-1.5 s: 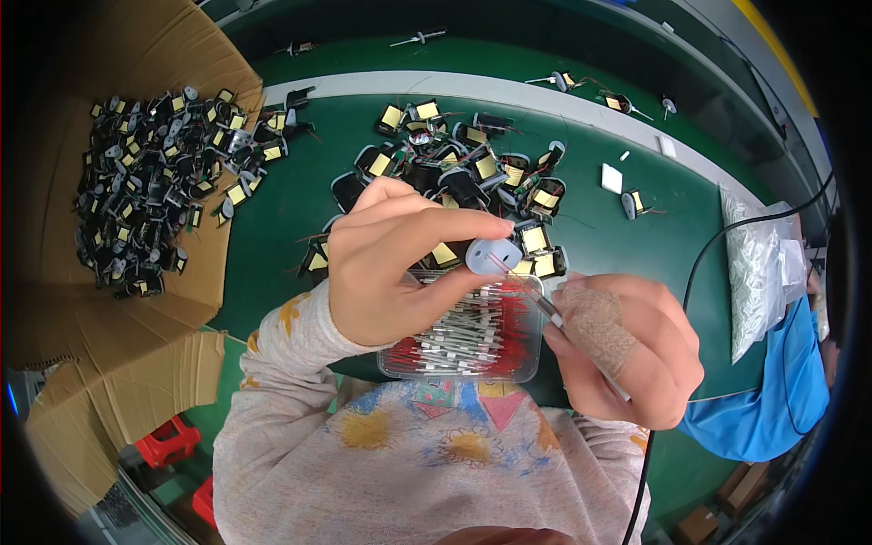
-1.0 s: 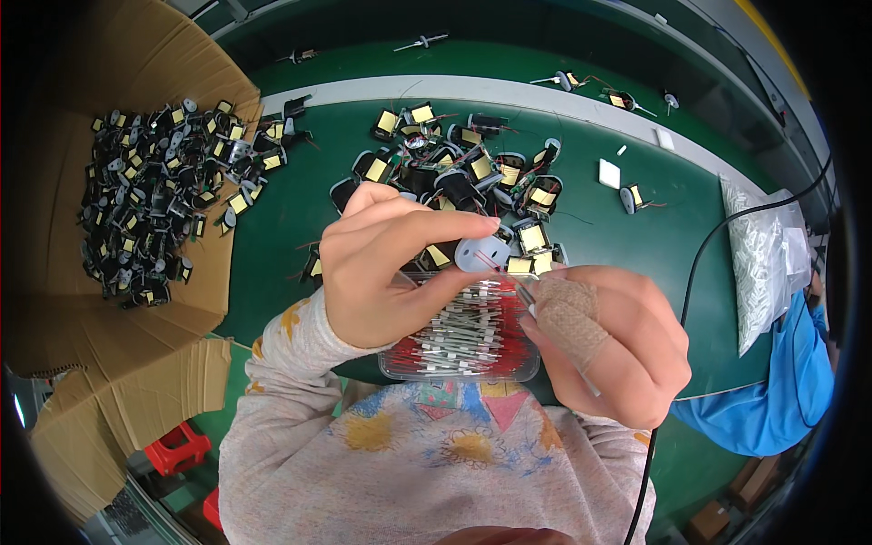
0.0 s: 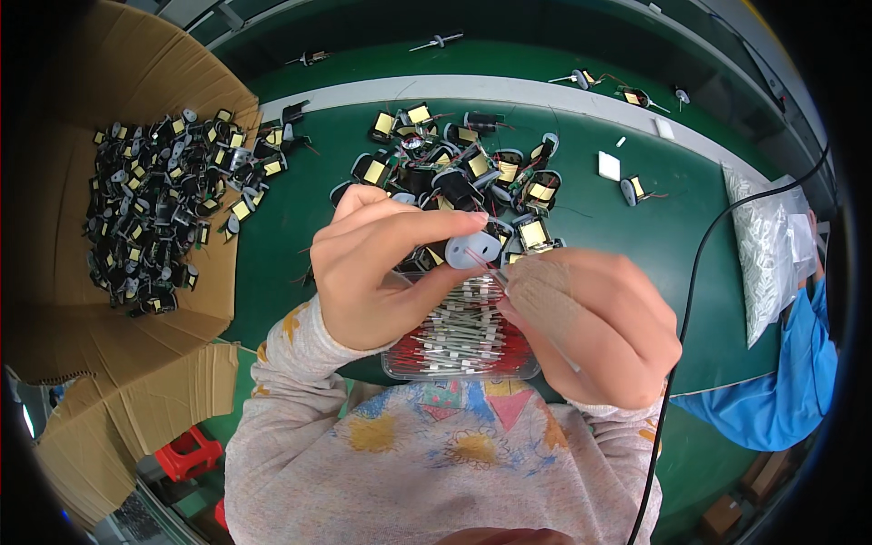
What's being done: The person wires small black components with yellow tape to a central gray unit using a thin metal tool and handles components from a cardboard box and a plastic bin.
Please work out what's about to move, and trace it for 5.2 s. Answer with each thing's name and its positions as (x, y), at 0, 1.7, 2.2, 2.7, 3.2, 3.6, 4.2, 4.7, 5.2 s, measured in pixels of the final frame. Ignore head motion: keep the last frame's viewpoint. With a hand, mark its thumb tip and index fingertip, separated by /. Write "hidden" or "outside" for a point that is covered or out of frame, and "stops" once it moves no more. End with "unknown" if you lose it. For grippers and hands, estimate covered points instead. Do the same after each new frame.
black component with gray cap: (466, 251) (456, 124) (447, 57) stops
black component with gray cap: (481, 121) hidden (485, 125) (492, 70) (418, 183) (392, 204) (473, 321) (475, 253) (486, 272)
metal probe with red wires: (523, 302) (512, 114) (471, 44) stops
metal probe with red wires: hidden hidden hidden hidden hidden (523, 294) (539, 237) (645, 248) (604, 317)
left hand: (470, 267)/(476, 221) (468, 121)/(467, 109) (480, 127)/(480, 103) (494, 94)/(500, 57) (433, 222)/(429, 155) (395, 267)/(404, 181) (465, 380)/(507, 316) (478, 279)/(485, 230) (488, 288)/(476, 239)
right hand: (515, 296)/(524, 281) (585, 151)/(581, 110) (608, 170)/(612, 120) (536, 285)/(527, 265) (502, 317)/(476, 298) (530, 307)/(525, 252) (526, 292)/(513, 196) (612, 257)/(645, 230) (573, 310)/(602, 288)

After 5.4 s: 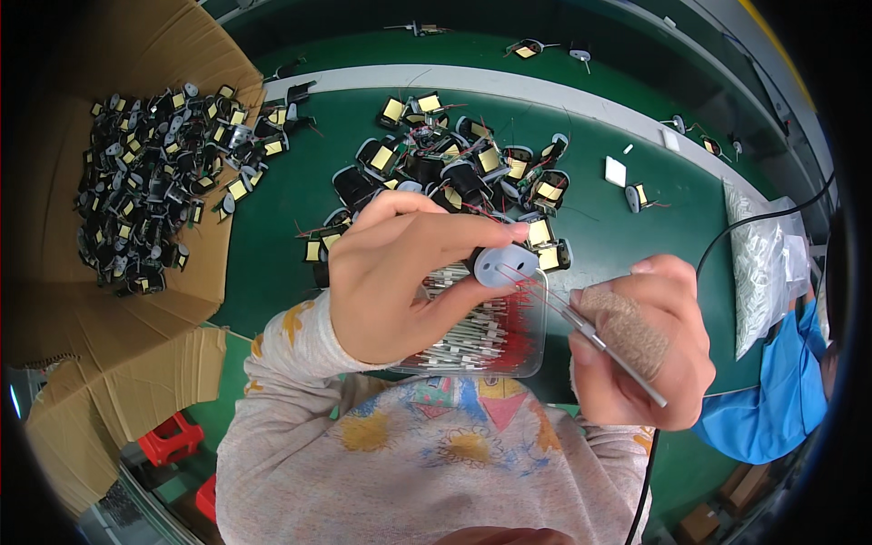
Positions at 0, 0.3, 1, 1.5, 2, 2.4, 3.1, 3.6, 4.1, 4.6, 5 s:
black component with gray cap: (497, 264) (493, 263) (493, 261) (482, 279) (492, 281) (491, 278) (486, 36) (454, 41) stops
black component with gray cap: (425, 136) (425, 136) (425, 136) (425, 136) (425, 136) (425, 136) (447, 121) (463, 111) (433, 205) (398, 190) (484, 316)
metal probe with red wires: (604, 347) (569, 349) (556, 346) (558, 295) (544, 287) (543, 282) (516, 38) (480, 44) stops
metal probe with red wires: hidden hidden hidden hidden hidden hidden hidden hidden hidden (514, 270) (568, 246)
left hand: (493, 283)/(486, 232) (484, 275)/(481, 229) (470, 268)/(477, 227) (501, 305)/(479, 247) (501, 301)/(485, 272) (500, 285)/(480, 258) (481, 62)/(486, 45) (452, 113)/(471, 101) (470, 224)/(443, 185) (443, 241)/(429, 148) (474, 366)/(518, 305)
right hand: (579, 326)/(605, 313) (556, 330)/(584, 325) (534, 329)/(567, 334) (545, 300)/(557, 277) (562, 325)/(558, 270) (542, 290)/(542, 255) (632, 175)/(658, 122) (602, 231)/(606, 178) (504, 302)/(479, 287) (507, 291)/(496, 265) (581, 246)/(547, 228)

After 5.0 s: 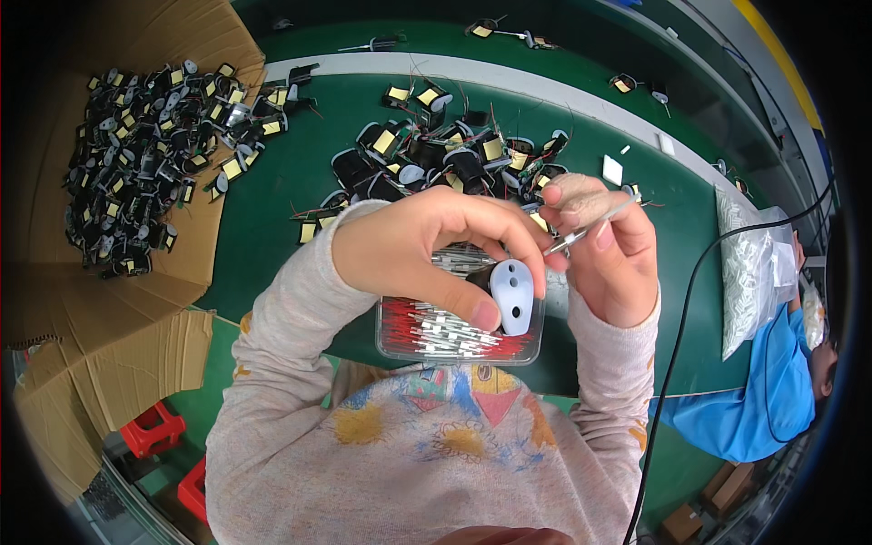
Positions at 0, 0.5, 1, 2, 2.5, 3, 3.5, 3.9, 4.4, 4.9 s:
black component with gray cap: (504, 293) (508, 251) (523, 241) (525, 234) (530, 236) (525, 255) (541, 262) (533, 211) (514, 41) (544, 67)
black component with gray cap: (474, 119) (474, 119) (474, 119) (474, 119) (474, 119) (474, 119) (474, 119) (474, 119) (474, 119) (473, 74)
metal probe with red wires: (583, 230) (651, 230) (628, 324) (578, 327) (597, 316) (583, 277) (572, 274) (597, 224) (549, 35) (565, 65)
left hand: (490, 346)/(531, 287) (505, 314)/(532, 255) (513, 267)/(525, 220) (501, 252)/(506, 214) (493, 243)/(507, 214) (514, 294)/(496, 231) (509, 292)/(494, 256) (513, 236)/(505, 206) (473, 75)/(483, 67) (469, 94)/(478, 73)
right hand: (597, 230)/(563, 212) (624, 243)/(648, 218) (567, 324)/(611, 294) (544, 310)/(588, 296) (551, 307)/(589, 285) (556, 288)/(573, 263) (565, 305)/(561, 260) (557, 232)/(564, 195) (645, 176)/(671, 126) (571, 246)/(570, 206)

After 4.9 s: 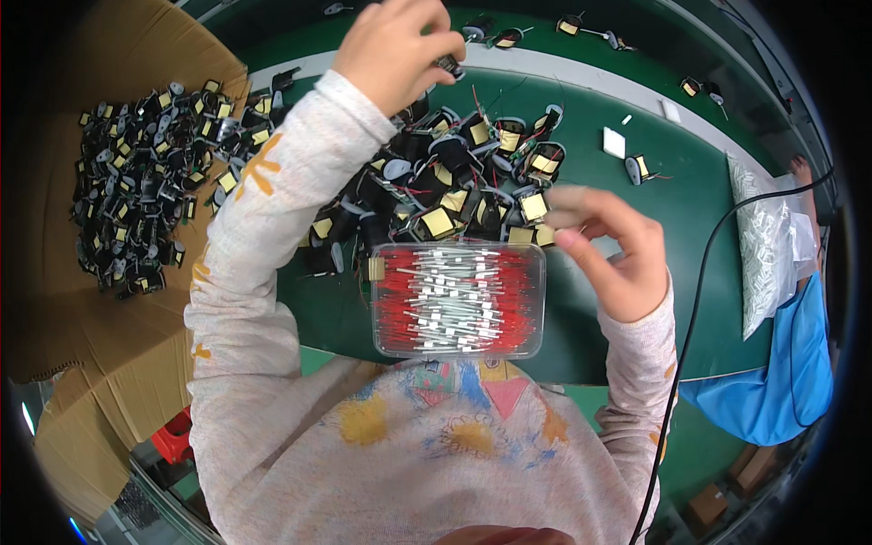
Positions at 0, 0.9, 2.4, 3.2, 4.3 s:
black component with gray cap: (443, 60) (491, 220) (497, 226) (500, 238) (487, 230)
metal probe with red wires: hidden hidden (639, 333) (640, 278) (584, 327)
left hand: (445, 80)/(450, 57) (477, 195)/(492, 186) (500, 253)/(506, 201) (495, 242)/(508, 208) (482, 234)/(492, 201)
right hand: (565, 233)/(560, 190) (484, 299)/(466, 277) (600, 309)/(751, 285) (606, 270)/(755, 236) (554, 296)/(700, 374)

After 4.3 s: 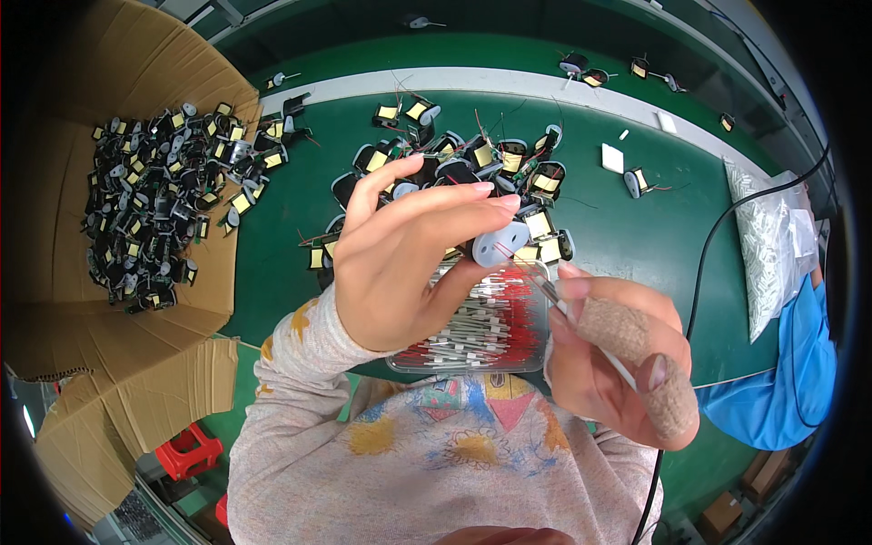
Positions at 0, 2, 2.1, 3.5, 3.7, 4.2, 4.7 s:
black component with gray cap: (493, 244) (491, 309) (491, 300) (460, 58) stops
black component with gray cap: (482, 155) (482, 155) (482, 155) (490, 158) (496, 145) (444, 166) (510, 235)
metal probe with red wires: (586, 331) (548, 317) (547, 307) (488, 52) stops
metal probe with red wires: hidden hidden hidden hidden hidden (486, 291) (643, 316)
left hand: (488, 249)/(497, 216) (479, 313)/(482, 295) (478, 309)/(483, 289) (484, 169)/(484, 152) (490, 147)/(496, 124) (454, 197)/(453, 135) (499, 247)/(511, 207)
right hand: (556, 303)/(687, 352) (555, 348)/(542, 290) (552, 338)/(541, 283) (532, 289)/(521, 270) (515, 300)/(496, 283) (505, 306)/(489, 282) (589, 329)/(641, 293)

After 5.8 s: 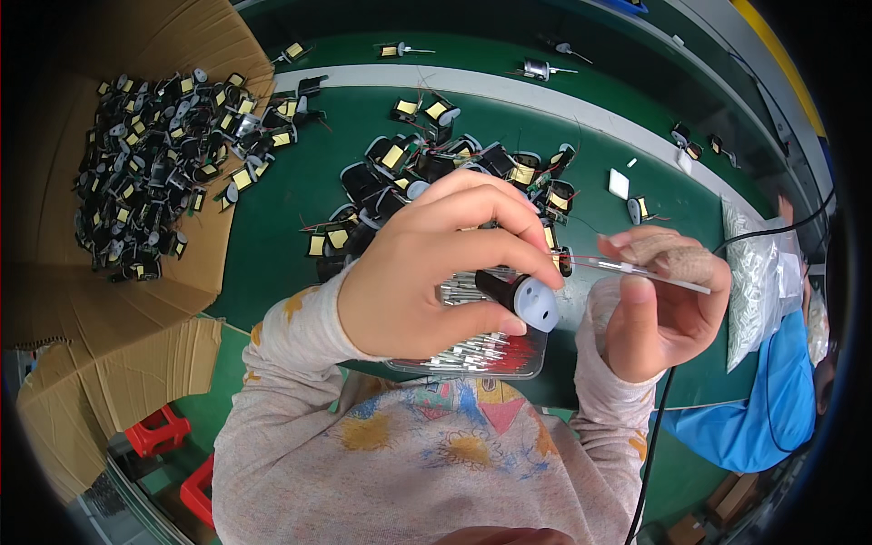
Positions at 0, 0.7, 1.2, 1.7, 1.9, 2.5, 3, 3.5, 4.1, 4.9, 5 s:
black component with gray cap: (523, 300) (531, 262) (535, 268) (540, 270) (537, 269) (536, 272) (532, 265) (533, 260) (532, 267) (532, 276) (531, 278)
metal probe with red wires: (640, 272) (653, 297) (635, 338) (604, 367) (591, 368) (616, 352) (588, 358) (580, 363) (577, 364) (580, 284) (570, 290)
left hand: (514, 342)/(538, 289) (518, 280)/(537, 234) (508, 278)/(543, 240) (502, 268)/(533, 243) (501, 270)/(527, 242) (497, 275)/(534, 244) (502, 273)/(535, 239) (499, 271)/(530, 236) unknown
right hand: (612, 271)/(659, 263) (620, 296)/(668, 294) (598, 329)/(651, 325) (572, 348)/(618, 351) (558, 342)/(615, 354) (585, 331)/(623, 338) (555, 338)/(610, 356) (548, 341)/(603, 366) (548, 341)/(603, 364) (565, 302)/(588, 273) (572, 319)/(586, 275)

